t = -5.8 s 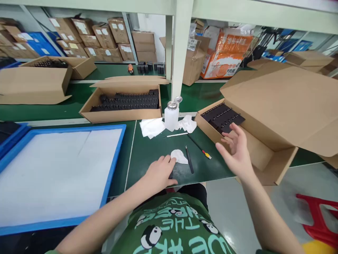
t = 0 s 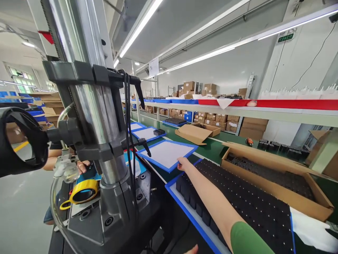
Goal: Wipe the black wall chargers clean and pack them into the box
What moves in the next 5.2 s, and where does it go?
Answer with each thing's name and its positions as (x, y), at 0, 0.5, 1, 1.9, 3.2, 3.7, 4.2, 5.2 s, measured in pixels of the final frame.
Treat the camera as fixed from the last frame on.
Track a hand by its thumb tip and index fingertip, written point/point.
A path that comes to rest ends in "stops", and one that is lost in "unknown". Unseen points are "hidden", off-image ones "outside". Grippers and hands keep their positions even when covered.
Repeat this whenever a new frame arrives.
blue tray of black chargers: (232, 208) (232, 208) (232, 208) (235, 192) (229, 189) stops
pair of black chargers: hidden hidden (249, 239) (236, 218) outside outside outside outside
pair of black chargers: hidden hidden outside (259, 234) outside outside outside outside
right hand: (176, 154)/(176, 157) (192, 146)/(192, 144) outside outside/(279, 234) outside outside outside outside

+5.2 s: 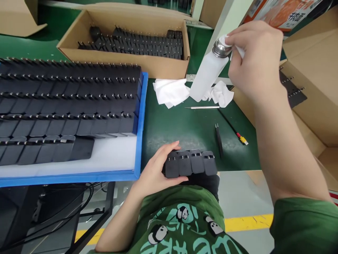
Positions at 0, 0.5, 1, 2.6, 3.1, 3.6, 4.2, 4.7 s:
pair of black chargers: (178, 164) (178, 165) (176, 160) (178, 164) (177, 165) (185, 160) (175, 159) (178, 157)
pair of black chargers: (203, 163) (204, 158) (202, 160) (203, 162) (202, 161) (205, 159) (201, 157) (207, 157)
white wiping cloth: (228, 41) (199, 162) (176, 170) (181, 186) (215, 171) (199, 161) (181, 150) (199, 147)
left hand: (185, 177)/(179, 142) (179, 173)/(175, 138) (177, 168)/(176, 138) (181, 173)/(174, 138) (181, 174)/(174, 138) (190, 187)/(192, 157) (204, 180)/(217, 170) (204, 180)/(217, 170)
right hand: (241, 46)/(230, 63) (203, 180)/(193, 165) (167, 184)/(165, 172) (194, 202)/(177, 193) (212, 188)/(203, 171) unknown

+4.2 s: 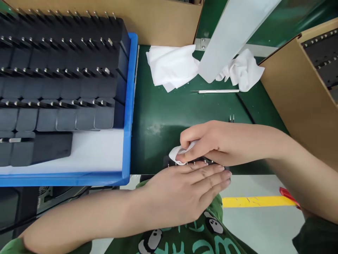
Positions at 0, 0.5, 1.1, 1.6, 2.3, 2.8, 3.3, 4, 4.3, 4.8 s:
pair of black chargers: (173, 162) (178, 160) (177, 159) (177, 159) (193, 170) (191, 167) (190, 170) (191, 170) (187, 172) (183, 171)
pair of black chargers: (207, 161) (216, 162) (205, 158) (205, 157) (220, 163) (216, 168) (214, 169) (217, 169) (215, 170) (214, 170)
white wiping cloth: (181, 153) (205, 151) (206, 152) (214, 156) (203, 163) (212, 141) (199, 133) (197, 126) stops
left hand: (210, 195)/(229, 182) (210, 195)/(229, 181) (207, 194)/(227, 183) (208, 192)/(227, 181) (197, 172)/(209, 140) (195, 171)/(209, 138) (194, 173)/(210, 136) (200, 181)/(209, 143) (189, 187)/(189, 147) (190, 181)/(192, 148)
right hand: (187, 157)/(189, 170) (221, 148)/(205, 160) (235, 148)/(223, 163) (244, 147)/(235, 164) (210, 186)/(202, 163) (248, 155)/(235, 169) (219, 138)/(216, 159) (252, 147)/(236, 144) (251, 192)/(243, 185) (229, 191)/(224, 189)

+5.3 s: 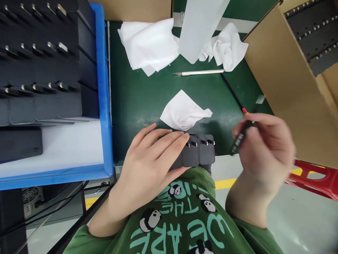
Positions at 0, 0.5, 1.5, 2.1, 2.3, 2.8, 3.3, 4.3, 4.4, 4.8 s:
pair of black chargers: (176, 155) (178, 154) (179, 155) (174, 149) (165, 150) (168, 160) (160, 157) hidden hidden hidden
pair of black chargers: (199, 150) (200, 149) (200, 150) (200, 150) (199, 150) (206, 156) (190, 155) (308, 207) (301, 209) hidden
black tweezers: (242, 137) (255, 193) (254, 197) (271, 185) (285, 182) (243, 142) (229, 137) stops
left hand: (182, 157)/(188, 138) (181, 157)/(188, 138) (181, 157)/(186, 138) (182, 159)/(188, 141) (179, 169)/(189, 166) (167, 192)/(146, 156) (148, 183)/(125, 138) unknown
right hand: (244, 131)/(241, 118) (219, 188)/(210, 174) (209, 181)/(201, 176) (259, 182)/(236, 169) (286, 185)/(260, 166) (234, 136)/(229, 128) (157, 187)/(160, 133) unknown

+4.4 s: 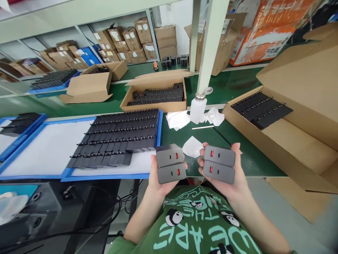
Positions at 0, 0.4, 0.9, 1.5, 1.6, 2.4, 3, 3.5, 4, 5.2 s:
pair of black chargers: (171, 165) (175, 167) (167, 163) (171, 159) (172, 156) (155, 157) (154, 159) (154, 156) (158, 149) (291, 119)
pair of black chargers: (219, 164) (218, 170) (199, 161) stops
white wiping cloth: (192, 147) (192, 147) (192, 147) (190, 143) (187, 135) (189, 123) (183, 124) (183, 135) (195, 144) (195, 143)
left hand: (152, 155)/(177, 151) (157, 155)/(181, 153) (150, 155)/(173, 150) (156, 150)/(175, 148) (160, 146)/(175, 147) (138, 147)/(161, 144) (136, 152)/(159, 146) (136, 144)/(159, 143) (142, 139)/(157, 139) (185, 153)/(179, 139)
right hand: (234, 140)/(205, 146) (240, 149)/(206, 150) (204, 151)/(205, 139) (189, 139)/(193, 140) (189, 133)/(189, 134) (195, 124)/(181, 120) (193, 125)/(174, 120) (192, 132)/(176, 133) (192, 137)/(182, 126) (288, 120)/(294, 118)

